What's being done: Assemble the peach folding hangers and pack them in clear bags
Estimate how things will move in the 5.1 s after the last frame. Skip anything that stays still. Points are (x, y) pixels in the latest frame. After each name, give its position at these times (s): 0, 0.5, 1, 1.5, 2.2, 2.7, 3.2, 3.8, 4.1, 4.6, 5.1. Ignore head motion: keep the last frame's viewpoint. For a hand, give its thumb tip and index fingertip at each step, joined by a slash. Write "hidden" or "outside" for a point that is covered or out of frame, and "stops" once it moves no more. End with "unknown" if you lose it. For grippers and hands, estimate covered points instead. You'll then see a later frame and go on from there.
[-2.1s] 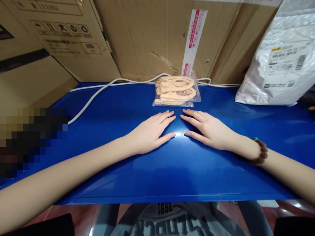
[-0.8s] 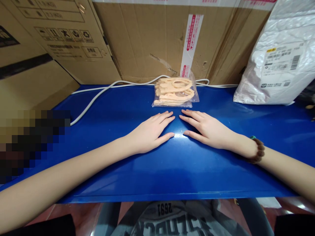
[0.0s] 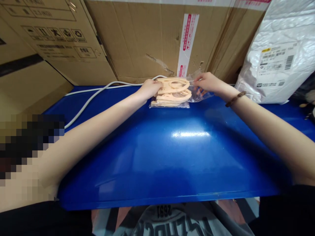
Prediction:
clear plastic bag: (181, 88) (179, 90) (155, 125) (90, 72) (250, 128) (268, 126) (271, 118) stops
clear plastic bag: (170, 103) (170, 103) (170, 103) (170, 103) (170, 103) (173, 94) (183, 93) (180, 109) (174, 117) (133, 114) hidden
bunch of peach folding hangers: (173, 87) (179, 90) (189, 125) (191, 132) (190, 146) stops
bunch of peach folding hangers: (171, 100) (171, 100) (171, 100) (171, 100) (171, 100) (169, 94) (174, 91) (177, 108) (176, 118) (189, 119) (183, 124)
left hand: (162, 86)/(162, 88) (169, 84)/(168, 73) (144, 107)/(150, 105) (50, 38)/(67, 19) (179, 120)/(175, 125) (161, 93)/(155, 90) (166, 83)/(166, 81) (160, 104)/(160, 93) (160, 109)/(159, 96) (119, 94)/(126, 93) unknown
right hand: (191, 84)/(191, 84) (189, 83)/(178, 82) (192, 118)/(184, 107) (192, 121)/(207, 122) (231, 96)/(230, 101) (256, 107)/(258, 96) (223, 118)/(220, 98) (193, 93)/(188, 94) (186, 111)/(181, 97) (195, 111)/(195, 101) (193, 110)/(194, 108)

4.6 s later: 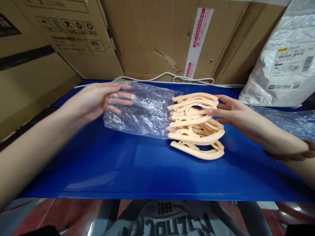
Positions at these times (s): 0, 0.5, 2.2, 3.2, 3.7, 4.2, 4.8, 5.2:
clear plastic bag: (140, 110) hidden (279, 133) (266, 129) stops
bunch of peach folding hangers: (195, 119) (189, 123) (181, 129) (179, 138) stops
peach folding hanger: hidden hidden hidden (168, 118) (164, 114) (178, 88) (203, 87) (201, 83)
right hand: (204, 111)/(204, 101) (201, 110)/(201, 107) (264, 100)/(269, 100) (179, 106)/(175, 107) unknown

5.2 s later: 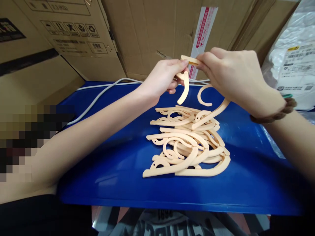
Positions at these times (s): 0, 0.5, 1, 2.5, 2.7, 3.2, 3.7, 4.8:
peach folding hanger: (204, 85) (225, 95) (247, 68) (200, 66) (200, 66) (188, 73) (184, 73) (178, 82)
peach hanger end piece: hidden (186, 87) (161, 90) (161, 96) stops
left hand: (188, 60)/(186, 74) (188, 65)/(186, 78) (163, 88)/(161, 88) (173, 72)/(171, 81) (177, 68)/(175, 85) (175, 76)/(175, 80) (188, 79)/(185, 82) (176, 96)/(188, 90)
right hand: (204, 65)/(200, 64) (203, 79)/(208, 86) (217, 64)/(212, 68) (231, 44)/(236, 35) (233, 45)/(244, 33) (205, 85)/(203, 73) (185, 87)/(190, 73) (201, 79)/(200, 89)

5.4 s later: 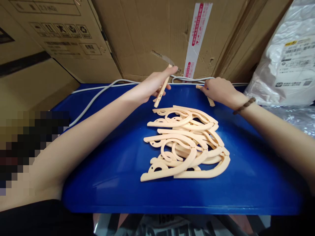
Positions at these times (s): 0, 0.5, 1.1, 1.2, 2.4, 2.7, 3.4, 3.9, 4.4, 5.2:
peach folding hanger: (163, 87) (188, 76) (216, 76) (222, 68) (212, 77) (215, 70) (207, 95) stops
peach folding hanger: (172, 117) (172, 117) (172, 117) (172, 117) (172, 117) (172, 117) (172, 117) (176, 108) (200, 81) (235, 80)
peach hanger hook: hidden (171, 79) (185, 75) (181, 92) (181, 96) stops
peach hanger end piece: hidden hidden hidden hidden (183, 66) (160, 90) (160, 93) stops
peach hanger end piece: hidden hidden hidden hidden hidden hidden hidden hidden (165, 75) (159, 87)
left hand: (176, 68)/(169, 82) (174, 65)/(175, 76) (183, 75)/(182, 83) (183, 86)/(178, 95) (182, 67)/(183, 79) (164, 84)/(161, 87) (172, 103)/(169, 101) (173, 98)/(170, 102) (175, 62)/(178, 65) (162, 79)/(161, 84)
right hand: (200, 88)/(206, 89) (188, 69)/(187, 79) (208, 63)/(202, 72) (219, 50)/(208, 59) (207, 60)/(202, 73) (216, 65)/(217, 57) (217, 101)/(211, 101) (176, 96)/(176, 94) (196, 56)/(198, 57) (206, 72)/(208, 80)

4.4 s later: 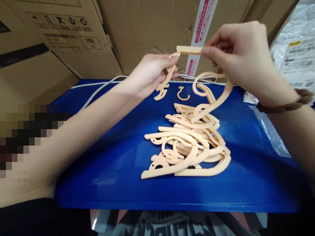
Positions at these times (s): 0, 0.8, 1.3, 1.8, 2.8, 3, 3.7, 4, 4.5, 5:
peach folding hanger: (204, 79) (240, 79) (244, 73) (212, 57) (185, 68) (182, 79) (180, 75) (171, 84) (191, 72) (217, 58)
peach hanger end piece: (168, 72) (160, 85) (158, 90) (159, 95) stops
peach hanger arm piece: hidden hidden hidden hidden hidden (208, 77) (211, 93) stops
peach hanger hook: hidden hidden hidden hidden hidden hidden hidden hidden (176, 78) (188, 70)
left hand: (179, 59)/(181, 62) (164, 76)/(163, 82) (160, 86)/(155, 86) (190, 51)/(192, 76) (181, 90)/(192, 82) (174, 94)/(186, 84) (184, 77)/(185, 85) (185, 68)/(181, 80) (179, 63)/(181, 75) (186, 68)/(186, 75)
right hand: (201, 53)/(202, 54) (210, 70)/(211, 79) (206, 73)/(203, 74) (245, 41)/(239, 39) unknown

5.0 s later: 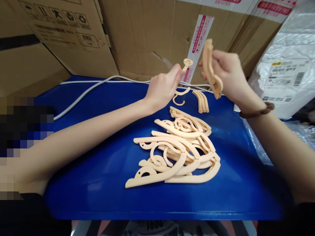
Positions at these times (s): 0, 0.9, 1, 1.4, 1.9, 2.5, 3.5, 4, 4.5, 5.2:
peach folding hanger: (211, 69) (209, 59) (203, 60) (193, 73) (191, 82) (196, 89) (211, 101) (209, 100) stops
peach hanger hook: (184, 77) (181, 99) stops
peach hanger end piece: hidden hidden hidden (172, 86) (175, 95) (179, 99) (165, 94) (162, 94) stops
left hand: (182, 75)/(182, 81) (188, 58)/(190, 69) (182, 57)/(185, 63) (185, 65)/(185, 76) (189, 76)/(182, 89) (191, 75)/(183, 88) (165, 101)/(168, 93) (164, 102)/(168, 95) (161, 100)/(163, 93) (162, 101)/(163, 92)
right hand: (204, 59)/(200, 70) (212, 59)/(218, 52) (208, 61)/(213, 55) (198, 73)/(197, 74) (190, 81)/(191, 84) (193, 87)/(193, 94) (211, 104)/(209, 102) (213, 106)/(208, 104) (211, 107)/(206, 100) (205, 110)/(194, 104)

